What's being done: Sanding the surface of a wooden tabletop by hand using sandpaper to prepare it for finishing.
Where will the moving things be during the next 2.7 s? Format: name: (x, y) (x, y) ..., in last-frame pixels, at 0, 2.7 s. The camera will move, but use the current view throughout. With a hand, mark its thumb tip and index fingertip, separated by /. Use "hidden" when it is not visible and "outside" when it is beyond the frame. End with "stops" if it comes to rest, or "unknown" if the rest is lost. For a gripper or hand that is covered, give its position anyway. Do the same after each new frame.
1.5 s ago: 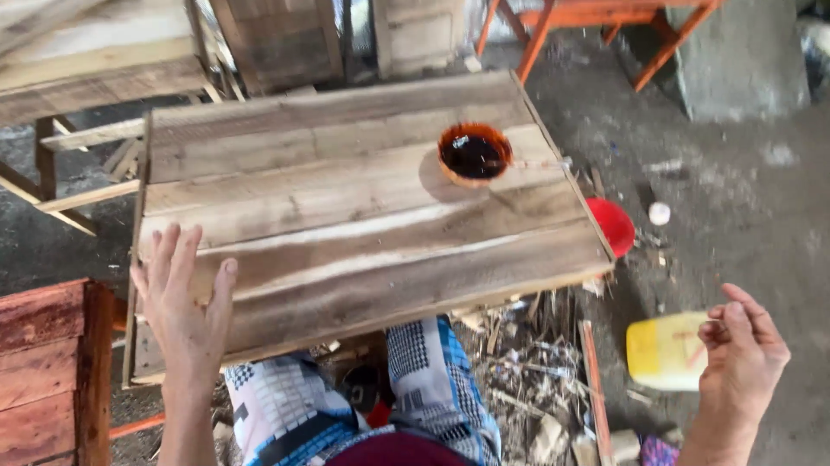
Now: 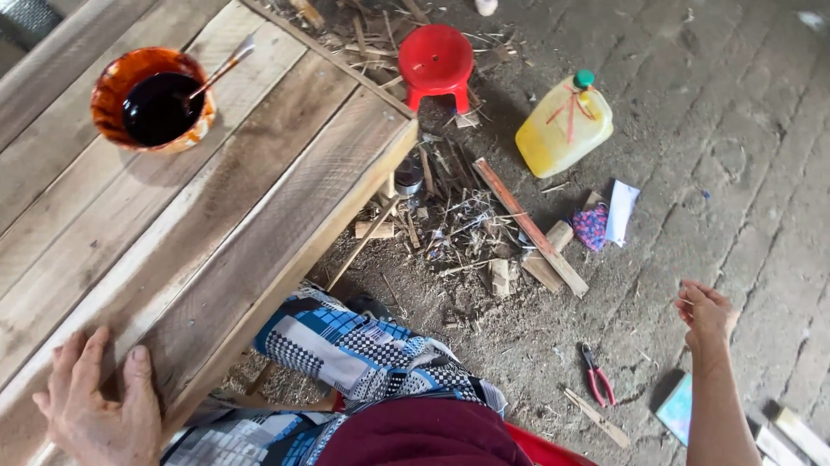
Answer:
left hand: (142, 349)/(101, 331) outside
right hand: (686, 285)/(686, 281) (334, 122)/(321, 113)

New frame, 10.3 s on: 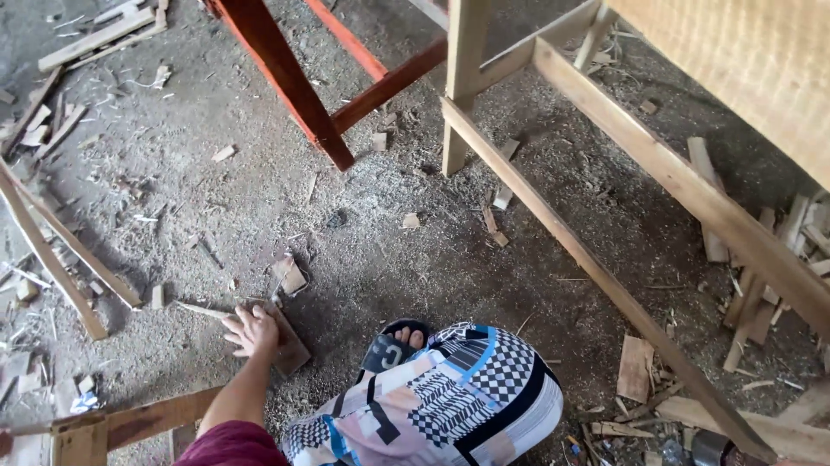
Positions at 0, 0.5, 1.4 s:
thin wooden stick: (214, 313) (232, 295) (511, 377)
left hand: (253, 304)/(235, 303) (252, 311)/(232, 307) (462, 344)/(483, 346)

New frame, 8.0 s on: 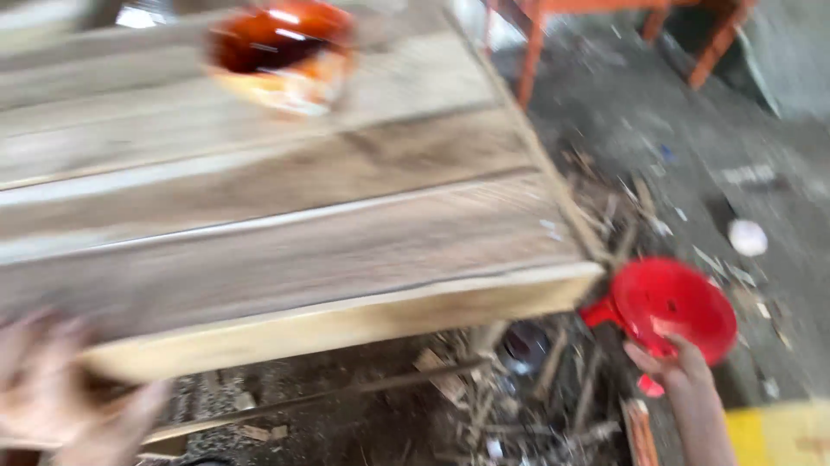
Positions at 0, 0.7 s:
left hand: (171, 368)/(82, 317) (23, 397)/(10, 366)
right hand: (663, 337)/(652, 327) (492, 202)/(472, 185)

